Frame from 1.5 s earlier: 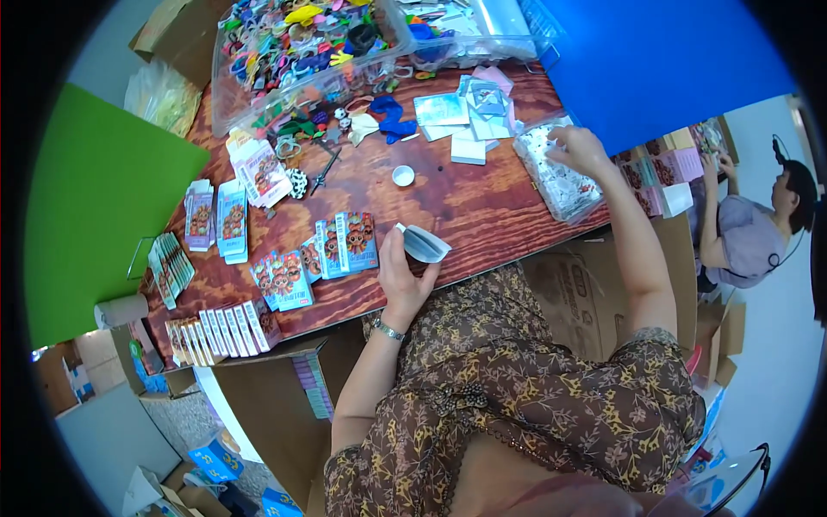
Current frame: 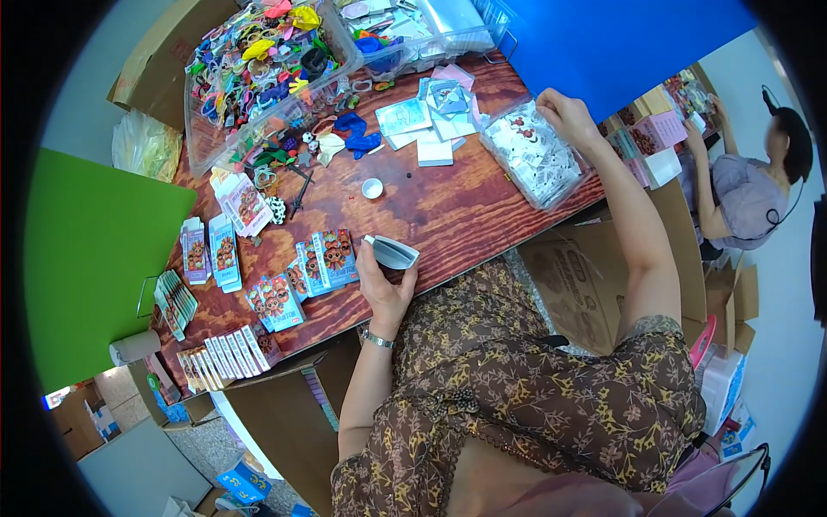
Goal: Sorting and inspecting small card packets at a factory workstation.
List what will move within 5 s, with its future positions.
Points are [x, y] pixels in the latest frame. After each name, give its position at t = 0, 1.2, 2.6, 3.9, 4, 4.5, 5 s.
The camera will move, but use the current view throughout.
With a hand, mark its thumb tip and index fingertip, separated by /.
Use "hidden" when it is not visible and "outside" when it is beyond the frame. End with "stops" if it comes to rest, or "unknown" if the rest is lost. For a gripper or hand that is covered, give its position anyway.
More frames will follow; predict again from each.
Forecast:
blue cartoon card box: [393, 255] [394, 254] [397, 247] [401, 244] [401, 243] [396, 239] [383, 233]
thin black toy piece: [300, 196] [300, 196] [300, 196] [304, 200] [307, 200] [332, 202] [368, 205]
left hand: [411, 260]/[363, 240] [411, 260]/[365, 239] [415, 254]/[366, 233] [411, 254]/[366, 236] [411, 254]/[366, 235] [409, 252]/[360, 232] [406, 238]/[347, 223]
right hand: [538, 110]/[541, 107] [537, 140]/[538, 135] [533, 157]/[533, 145] [303, 195]/[297, 192] [306, 201]/[302, 199] [307, 195]/[291, 192] [383, 201]/[356, 184]

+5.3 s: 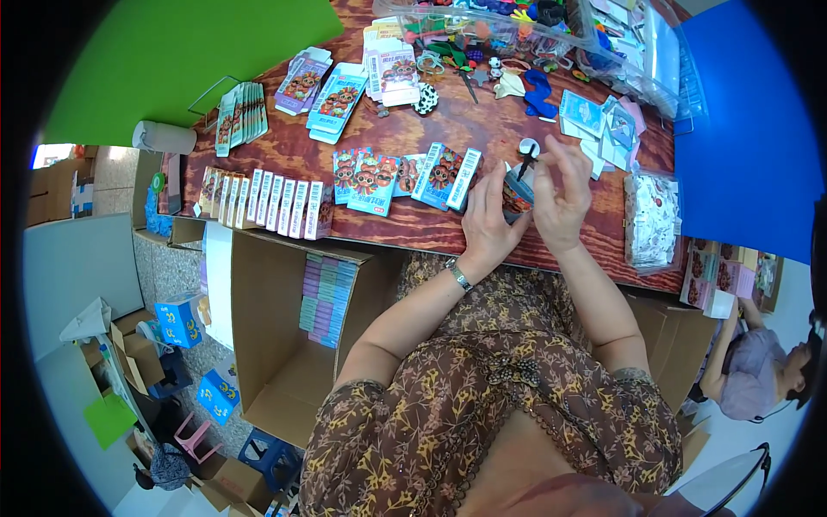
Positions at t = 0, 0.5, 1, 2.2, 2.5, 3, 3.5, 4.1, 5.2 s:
blue cartoon card box: [518, 194] [521, 193] [523, 196] [526, 205] [518, 201] [522, 207] [513, 207] [519, 197] [524, 217]
black-and-white spotted balloon: [425, 98] [425, 98] [425, 98] [425, 98] [425, 98] [426, 86] [624, 8] hidden hidden
left hand: [525, 211]/[498, 161] [521, 215]/[504, 167] [520, 216]/[505, 169] [526, 224]/[505, 177] [526, 220]/[490, 171] [527, 225]/[494, 176] [521, 226]/[488, 178] [531, 215]/[499, 171] [503, 228]/[510, 214]
right hand: [539, 171]/[541, 142] [543, 207]/[531, 184] [544, 200]/[532, 187] [503, 81]/[501, 73] [525, 184]/[517, 168] [445, 90]/[440, 84] [627, 16]/[625, 8] [586, 136]/[590, 115] [540, 225]/[536, 214]

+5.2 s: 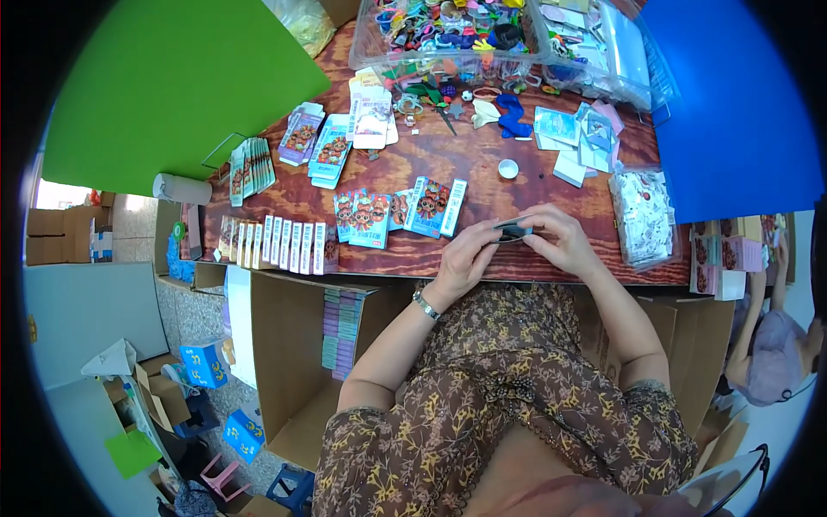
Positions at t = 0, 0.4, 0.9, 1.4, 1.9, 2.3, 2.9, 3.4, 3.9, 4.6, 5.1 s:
blue cartoon card box: [512, 231] [515, 222] [511, 226] [505, 228] [515, 230] [513, 234] [512, 235] [516, 238] [513, 237] [477, 207] [463, 222]
left hand: [494, 245]/[497, 230] [494, 238]/[497, 225] [497, 238]/[497, 226] [499, 239]/[490, 215] [499, 241]/[501, 227] [505, 245]/[505, 229] [509, 244]/[508, 228] [512, 248]/[511, 228] [511, 244]/[510, 226] [378, 237]/[353, 216] [386, 234]/[363, 209]
right hand: [528, 237]/[522, 228] [536, 207]/[527, 201] [527, 222]/[520, 219] [526, 236]/[517, 225] [534, 244]/[528, 214] [531, 245]/[518, 228] [524, 246]/[520, 224] [529, 247]/[526, 223] [523, 251]/[521, 230] [497, 206]/[470, 179] [485, 220]/[418, 207]

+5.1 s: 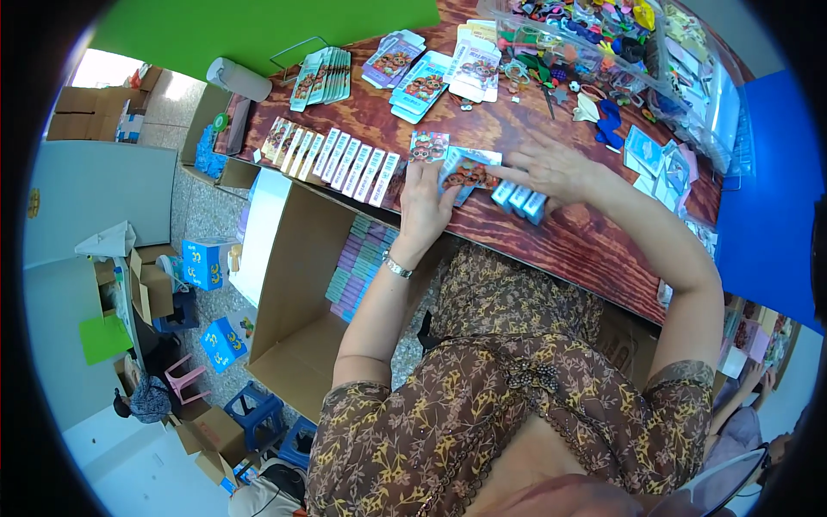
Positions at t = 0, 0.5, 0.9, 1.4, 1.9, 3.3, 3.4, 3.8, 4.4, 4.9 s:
blue cartoon card box: [534, 207] [555, 245] [533, 235] [530, 234] [526, 235] [501, 178] [500, 174] [469, 156] [425, 134] [387, 129]
blue cartoon card box: [519, 198] [543, 236] [522, 223] [519, 223] [512, 225] [491, 168] [490, 164] [459, 149] [415, 131] [377, 125]
blue cartoon card box: [504, 191] [528, 228] [510, 213] [506, 213] [499, 216] [482, 158] [481, 155] [451, 144] [410, 131] [371, 126]
blue cartoon card box: [478, 169] [495, 185] [509, 198] [496, 203] [486, 208] [469, 146] [468, 143] [464, 137] [385, 119] [351, 111]
blue cartoon card box: [454, 174] [483, 194] [496, 187] [486, 192] [478, 197] [466, 125] [468, 121] [468, 120] [379, 112] hidden
blue cartoon card box: [428, 147] [428, 147] [428, 147] [443, 153] [481, 172] [447, 119] [450, 112] [457, 107] [371, 109] [345, 107]
left hand: [455, 190]/[441, 157] [481, 197]/[487, 174] [506, 203]/[504, 145] [450, 155]/[445, 128] [484, 186]/[481, 161] [462, 124]/[443, 115] [465, 117]/[448, 108] [466, 113]/[455, 105] [384, 83]/[376, 94] [387, 59]/[371, 57]
right hand: [553, 212]/[496, 176] [562, 251]/[533, 214] [550, 240]/[505, 197] [547, 241]/[488, 198] [546, 241]/[486, 208] [509, 193]/[485, 138] [507, 190]/[484, 134] unknown

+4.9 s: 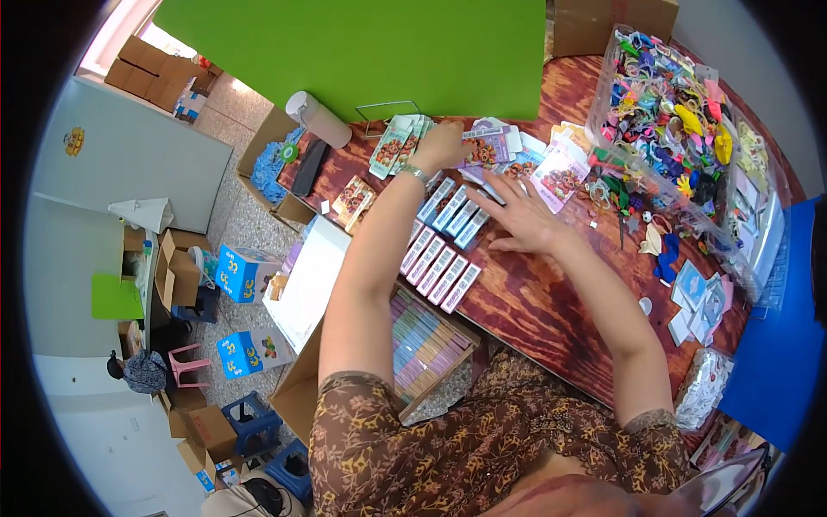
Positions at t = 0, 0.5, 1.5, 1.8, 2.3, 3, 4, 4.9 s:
blue cartoon card box: [472, 229] [477, 224] [477, 224] [477, 224] [469, 212] stops
blue cartoon card box: [433, 193] [409, 184] stops
stack of flat purple boxes: [487, 146] [492, 153] [559, 211] [541, 247] [496, 229] [575, 283] [585, 296] [585, 296]
purple cartoon card box: hidden hidden hidden hidden hidden hidden [589, 327] [598, 343]
left hand: [480, 146]/[463, 136] [491, 164]/[472, 148] [461, 157]/[446, 147] [426, 162]/[408, 168] [418, 167]/[406, 171] [562, 305]/[563, 272] [603, 357]/[597, 310] [601, 371]/[601, 325]
right hand: [500, 242]/[474, 192] [539, 278]/[529, 238] [568, 203]/[567, 192] [541, 244]/[548, 230] [495, 223]/[511, 197] [582, 279]/[602, 262] [637, 311]/[644, 284] [748, 157]/[769, 138]

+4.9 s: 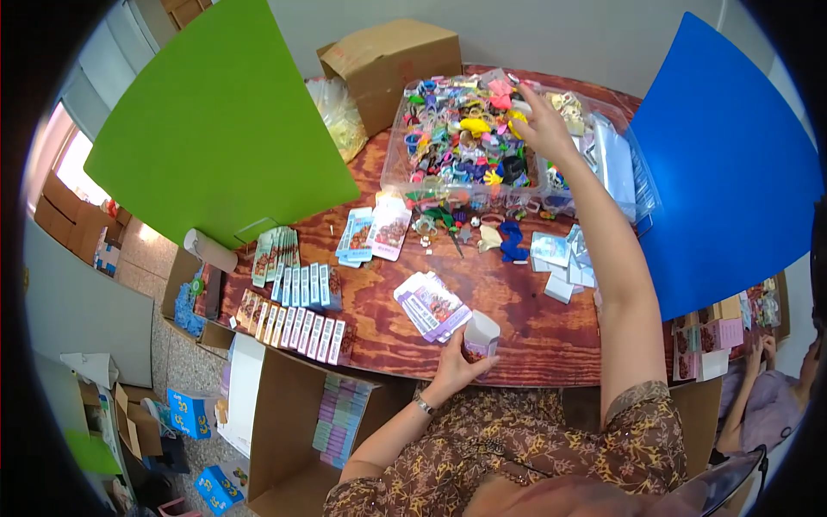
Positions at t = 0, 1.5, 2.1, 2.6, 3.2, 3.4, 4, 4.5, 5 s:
purple cartoon card box: [481, 337] [485, 339] [485, 337] [487, 325] [490, 328] [482, 316] [499, 318] stops
cream balloon: [488, 238] [487, 231] [522, 204] [507, 220] [506, 236] stops
blue balloon: [513, 251] [496, 262] [480, 253] stops
left hand: [498, 358]/[476, 323] [502, 359]/[477, 322] [503, 358]/[478, 321] [501, 347]/[478, 301] [504, 354]/[482, 307] [498, 336]/[471, 301] [504, 332]/[484, 305] [511, 332]/[491, 307] [515, 340]/[486, 301]
right hand: [523, 112]/[532, 82] [486, 246]/[483, 236] [520, 185]/[508, 186] [506, 201]/[506, 202] [508, 240]/[507, 228] [501, 249]/[498, 229] [502, 332]/[502, 316] [517, 307]/[510, 306] [515, 321]/[507, 309]

